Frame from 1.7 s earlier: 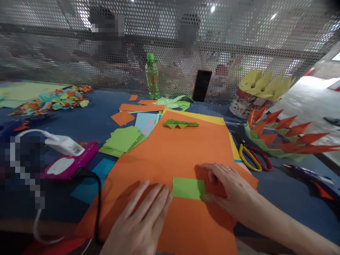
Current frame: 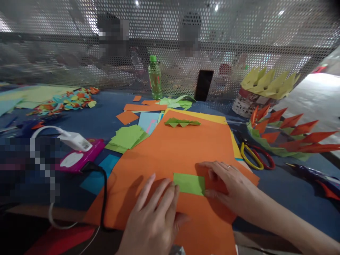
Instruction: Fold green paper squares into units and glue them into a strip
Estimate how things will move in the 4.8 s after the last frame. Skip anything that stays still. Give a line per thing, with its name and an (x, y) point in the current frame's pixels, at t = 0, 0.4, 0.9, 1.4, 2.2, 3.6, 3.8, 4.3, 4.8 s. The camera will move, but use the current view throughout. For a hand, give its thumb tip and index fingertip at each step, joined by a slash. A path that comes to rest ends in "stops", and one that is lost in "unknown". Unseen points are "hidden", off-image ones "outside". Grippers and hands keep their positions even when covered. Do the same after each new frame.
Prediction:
green paper square: (189, 184) (189, 183) (187, 183) (186, 181) (188, 183) (196, 178) stops
left hand: (186, 208)/(182, 190) (174, 203)/(178, 187) (161, 196)/(169, 181) (173, 189)/(176, 177) (177, 184)/(179, 185) (182, 205)/(190, 194) (182, 206)/(189, 195) (180, 206)/(189, 193) (192, 211)/(193, 194)
right hand: (209, 187)/(200, 168) (198, 181)/(187, 170) (193, 181)/(187, 181) (199, 175)/(189, 180) (209, 174)/(191, 179) (201, 193)/(207, 200) (203, 189)/(208, 197) (203, 187)/(209, 197) (203, 190)/(210, 199)

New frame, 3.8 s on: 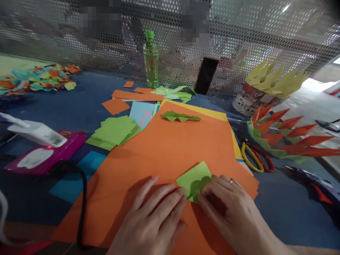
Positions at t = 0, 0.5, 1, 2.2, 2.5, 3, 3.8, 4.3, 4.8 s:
green paper square: (194, 181) (194, 180) (194, 180) (196, 183) (197, 184) (197, 182) (199, 184) (201, 183) (196, 185)
left hand: (179, 216)/(187, 202) (177, 216)/(188, 200) (190, 221)/(191, 200) (186, 223)/(187, 202) (193, 225)/(188, 200) (208, 244)/(198, 201) (203, 231)/(192, 202) (214, 246)/(207, 209) (210, 244)/(202, 206)
right hand: (203, 194)/(208, 204) (203, 192)/(209, 204) (202, 195)/(210, 206) (209, 200)/(209, 191) (214, 200)/(210, 190) (216, 199)/(209, 189) (214, 201)/(212, 192) (239, 194)/(219, 186) (221, 193)/(204, 188)

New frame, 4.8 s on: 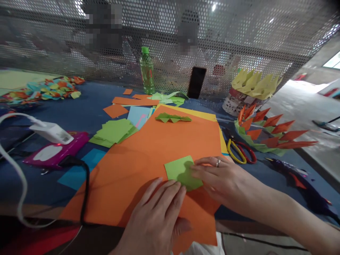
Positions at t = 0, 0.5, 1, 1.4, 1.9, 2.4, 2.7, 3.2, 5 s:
green paper square: (183, 174) (183, 174) (183, 175) (183, 174) (181, 173) (183, 180) (185, 182) (189, 180) (188, 179)
left hand: (191, 218)/(187, 191) (188, 215)/(186, 191) (186, 215)/(187, 191) (187, 214)/(185, 189) (186, 210)/(185, 189) (179, 204)/(183, 189) (180, 203)/(185, 193) (177, 195)/(184, 195) (178, 189)/(181, 197)
right hand: (204, 180)/(190, 176) (198, 180)/(193, 182) (199, 176)/(189, 173) (196, 186)/(187, 182) (193, 178)/(186, 175) (194, 189)/(192, 194) (195, 197)/(199, 193) (206, 200)/(197, 199) unknown

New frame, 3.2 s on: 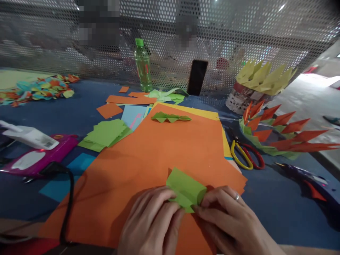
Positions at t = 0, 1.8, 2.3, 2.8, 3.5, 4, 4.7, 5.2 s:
left hand: (172, 210)/(180, 210) (174, 201)/(177, 211) (174, 200)/(176, 212) (174, 199)/(178, 204) (168, 203)/(179, 182) (169, 201)/(181, 177) (173, 202)/(180, 175) (164, 206)/(173, 179)

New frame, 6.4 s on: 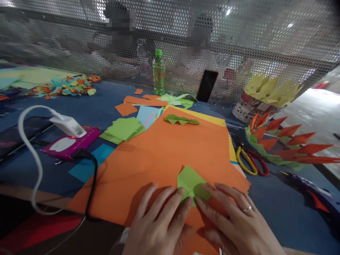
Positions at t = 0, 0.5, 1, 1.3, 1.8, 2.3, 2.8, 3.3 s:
green paper square: (192, 186) (193, 188) (189, 187) (186, 194) (184, 196) (183, 195) (182, 195) (183, 192)
left hand: (189, 220)/(191, 202) (181, 220)/(185, 208) (179, 208)/(181, 197) (183, 222)/(185, 207) (177, 233)/(184, 219) (179, 228)/(184, 217) (192, 238)/(187, 210) (189, 231)/(188, 211)
right hand: (202, 229)/(198, 201) (230, 197)/(214, 187) (206, 202)/(199, 200) (197, 212)/(194, 216) (192, 212)/(195, 207) (189, 198)/(198, 202) (190, 196)/(197, 201) (190, 195)/(197, 199)

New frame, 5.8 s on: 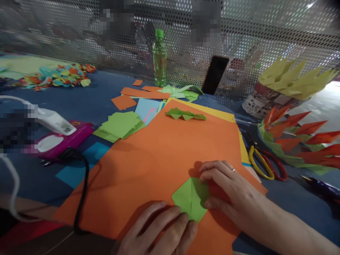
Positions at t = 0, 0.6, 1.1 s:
green paper square: (191, 200) (199, 204) (200, 205)
right hand: (207, 195)/(202, 186) (206, 186)/(200, 172) (229, 207)/(204, 202)

